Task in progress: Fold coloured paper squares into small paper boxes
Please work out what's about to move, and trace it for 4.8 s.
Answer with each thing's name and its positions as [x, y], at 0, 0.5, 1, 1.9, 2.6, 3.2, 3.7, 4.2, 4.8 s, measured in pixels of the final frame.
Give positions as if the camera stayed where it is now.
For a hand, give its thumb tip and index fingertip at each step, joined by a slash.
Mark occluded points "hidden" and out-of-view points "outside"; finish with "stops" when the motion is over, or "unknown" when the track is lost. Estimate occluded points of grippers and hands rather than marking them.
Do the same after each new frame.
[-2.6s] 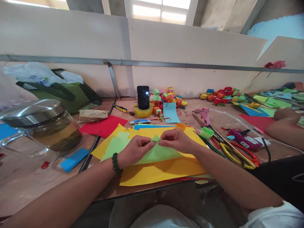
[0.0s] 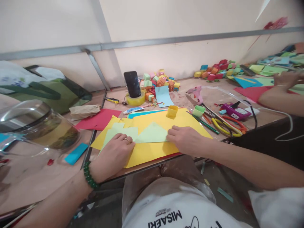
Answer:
light green paper square: [153, 134] [156, 134] [157, 133] [156, 133] [167, 140] [167, 135] [167, 138] [166, 136] [167, 133]
left hand: [130, 149]/[134, 149] [123, 152]/[131, 148] [153, 140]/[148, 123] [148, 126]/[145, 138] [149, 147]/[158, 150] [154, 134]/[147, 137] [154, 134]/[146, 138] [159, 131]/[150, 134] [159, 130]/[148, 135]
right hand: [170, 140]/[168, 144] [186, 146]/[181, 147] [190, 144]/[180, 145] [176, 129]/[172, 136] [180, 155]/[179, 150] [177, 137]/[178, 125] [174, 140]/[176, 133] [174, 134]/[181, 134] [179, 127]/[181, 118]

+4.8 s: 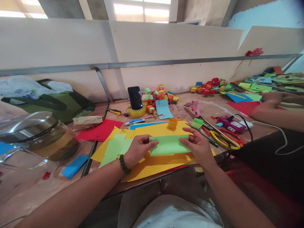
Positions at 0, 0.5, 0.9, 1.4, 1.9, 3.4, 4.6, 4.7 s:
left hand: [161, 141]/[151, 147] [161, 142]/[154, 147] [159, 142]/[152, 147] [161, 141]/[149, 148] [160, 142]/[149, 148] [152, 148]/[162, 151] [154, 164]/[164, 159] [159, 166]/[167, 159]
right hand: [180, 139]/[182, 130] [180, 137]/[182, 127] [182, 137]/[184, 127] [182, 137]/[183, 127] [181, 139]/[185, 127] [177, 144]/[174, 131] [190, 160]/[190, 165] [190, 157]/[191, 165]

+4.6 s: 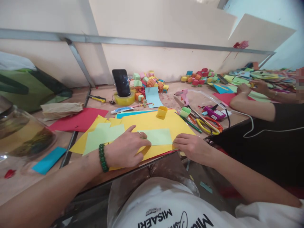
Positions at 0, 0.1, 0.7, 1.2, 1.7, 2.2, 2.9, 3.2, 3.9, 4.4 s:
light green paper square: [155, 137] [156, 138] [155, 137] [153, 136] [154, 137] [150, 137] [151, 146] [152, 142] stops
left hand: [142, 152]/[153, 147] [147, 154]/[155, 147] [136, 157]/[141, 151] [138, 157]/[140, 152] [139, 146]/[137, 142] [141, 138]/[147, 124] [141, 156]/[141, 157] [137, 147]/[142, 148] [139, 136]/[132, 139] [139, 139]/[134, 145]
right hand: [177, 146]/[177, 151] [177, 144]/[178, 150] [170, 147]/[166, 152] [155, 152]/[157, 153] [178, 147]/[175, 151] [158, 132]/[153, 125] [167, 146]/[156, 146] [166, 150]/[161, 152] [157, 139]/[161, 134] [158, 141]/[161, 134]

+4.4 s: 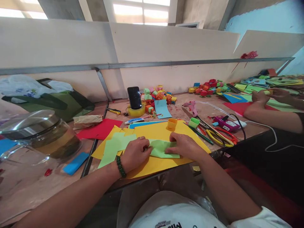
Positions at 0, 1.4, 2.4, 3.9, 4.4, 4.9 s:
left hand: [149, 147]/[145, 153] [152, 138]/[147, 142] [151, 141]/[146, 146] [147, 163]/[158, 162] [150, 167]/[160, 161] [138, 172]/[146, 165]
right hand: [167, 151]/[171, 144] [173, 138]/[176, 138] [172, 137]/[175, 143] unknown

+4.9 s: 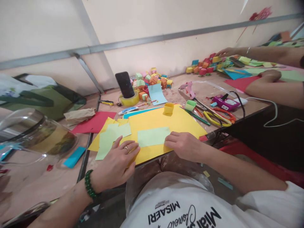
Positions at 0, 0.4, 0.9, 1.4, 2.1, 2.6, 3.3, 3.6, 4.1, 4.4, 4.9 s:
light green paper square: [153, 136] [153, 136] [154, 135] [155, 134] [154, 135] [148, 131] [154, 127] [153, 127] [154, 127] [155, 127] [153, 131]
left hand: [133, 160]/[142, 152] [134, 159]/[142, 153] [144, 147]/[142, 131] [148, 143]/[147, 122] [148, 141]/[149, 124] [141, 139]/[148, 137] [143, 135]/[148, 129] [142, 132]/[145, 120] [139, 139]/[138, 143] [145, 138]/[144, 122] [148, 146]/[152, 144]
right hand: [168, 144]/[166, 149] [163, 149]/[165, 150] [166, 137]/[163, 128] [158, 143]/[155, 124] [158, 131]/[153, 128] [161, 134]/[152, 135] [168, 132]/[162, 129] [168, 126]/[161, 119] [182, 131]/[175, 132] [183, 133]/[175, 134] [167, 135]/[158, 136]

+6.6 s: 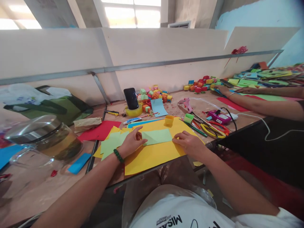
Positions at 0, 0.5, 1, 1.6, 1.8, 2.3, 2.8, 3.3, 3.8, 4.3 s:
light green paper square: [156, 137] [157, 141] [161, 142] [161, 144] [160, 145] [158, 138] [158, 137] [158, 138] [153, 133] [158, 139]
left hand: [145, 138]/[144, 127] [153, 154]/[162, 151] [145, 147]/[153, 147] [148, 152]/[154, 150] [147, 152]/[150, 152] [146, 143]/[144, 150] [149, 148]/[157, 141] [146, 146]/[146, 146] [145, 145]/[153, 143] [144, 153]/[155, 143]
right hand: [179, 141]/[172, 142] [166, 142]/[164, 145] [175, 146]/[167, 145] [176, 147]/[167, 145] [176, 148]/[166, 145] [170, 141]/[170, 142] [171, 138]/[165, 132] [182, 140]/[174, 143] [181, 136]/[178, 125] [175, 145]/[168, 145]

